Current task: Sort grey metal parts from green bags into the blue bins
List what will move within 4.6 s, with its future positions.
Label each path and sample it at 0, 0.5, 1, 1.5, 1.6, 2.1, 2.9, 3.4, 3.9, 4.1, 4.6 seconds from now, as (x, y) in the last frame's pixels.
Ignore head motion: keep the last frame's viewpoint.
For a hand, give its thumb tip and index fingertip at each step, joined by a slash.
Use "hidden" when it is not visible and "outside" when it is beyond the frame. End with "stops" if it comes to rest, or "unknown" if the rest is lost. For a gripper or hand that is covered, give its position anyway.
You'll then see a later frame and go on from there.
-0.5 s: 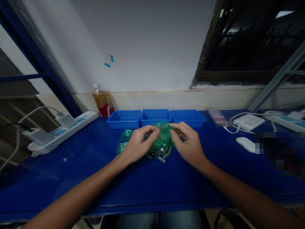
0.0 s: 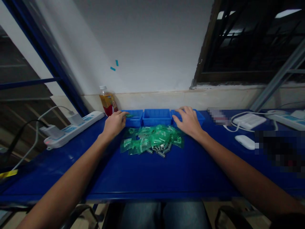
small green plastic bag: (129, 116) (135, 120) hidden hidden hidden hidden hidden hidden hidden hidden hidden
small green plastic bag: (132, 132) (132, 132) (129, 127) (155, 122) (150, 121) (130, 116) hidden hidden hidden hidden hidden
small green plastic bag: (127, 145) (127, 145) (127, 145) (127, 145) (127, 145) (127, 145) (138, 128) (151, 128) (151, 128) (150, 121) (154, 124)
left hand: (126, 117)/(129, 113) (132, 118)/(130, 118) (132, 132)/(128, 130) (153, 132)/(153, 127) (146, 120)/(150, 126) (124, 116)/(126, 114) (140, 133)/(138, 122) (148, 135)/(149, 132) (150, 126)/(148, 130) (148, 127)/(144, 126) (147, 133)/(150, 134)
right hand: (174, 116)/(174, 112) (158, 133)/(157, 127) (158, 134)/(155, 132) (157, 121)/(155, 119) (157, 124)/(151, 122) (152, 134)/(149, 131) (143, 141)/(145, 142) (153, 128)/(156, 119) (160, 130)/(154, 132) (159, 131)/(153, 127) (152, 129)/(154, 126)

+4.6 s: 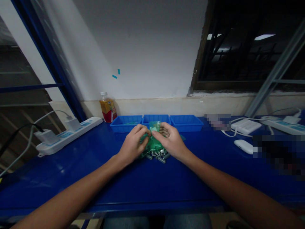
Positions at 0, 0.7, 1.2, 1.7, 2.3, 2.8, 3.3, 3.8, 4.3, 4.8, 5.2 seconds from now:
small green plastic bag: (155, 127) (152, 128) (151, 130) (128, 110) (125, 123) stops
small green plastic bag: hidden hidden hidden hidden (148, 136) (155, 126) (156, 127) stops
left hand: (147, 137)/(150, 138) (147, 128)/(145, 128) (144, 125)/(147, 123) (123, 112)/(122, 108) (143, 137)/(146, 135) (151, 137)/(158, 133) (149, 131)/(147, 118) (149, 131)/(148, 122) (151, 132)/(149, 122) (152, 132)/(149, 130) (150, 136)/(150, 123)
right hand: (153, 132)/(154, 129) (157, 130)/(156, 131) (161, 131)/(156, 129) (157, 134)/(153, 130) (155, 139)/(154, 139) (158, 127)/(156, 132) (160, 127)/(158, 131) (159, 128)/(158, 132) (159, 131)/(156, 130) (160, 129)/(157, 131) (158, 131)/(158, 136)

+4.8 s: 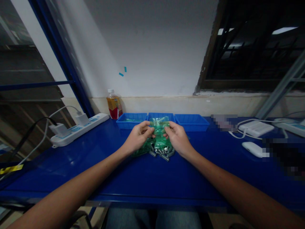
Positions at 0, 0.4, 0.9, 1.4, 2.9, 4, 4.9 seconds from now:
small green plastic bag: (159, 125) (159, 126) (159, 129) (159, 130) (158, 128) (161, 137) (163, 138)
left hand: (157, 129)/(153, 128) (155, 133)/(155, 121) (151, 133)/(158, 124) (152, 134)/(158, 123) (153, 125)/(153, 126) (149, 131)/(151, 130) (153, 132)/(156, 125)
right hand: (164, 127)/(162, 129) (163, 129)/(162, 134) (161, 128)/(159, 132) (162, 129)/(162, 134) (163, 126)/(161, 129) (160, 135)/(160, 131) (157, 137)/(155, 135)

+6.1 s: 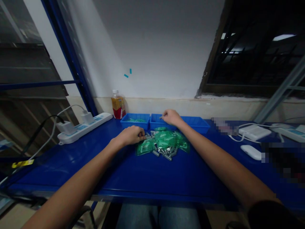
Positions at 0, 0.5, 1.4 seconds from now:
grey metal cylinder: (145, 137) (145, 135) (162, 113)
left hand: (145, 139)/(143, 138) (143, 136)/(143, 137) (148, 131)/(151, 133)
right hand: (162, 119)/(163, 119) (158, 123)/(159, 123) (162, 111)/(168, 117)

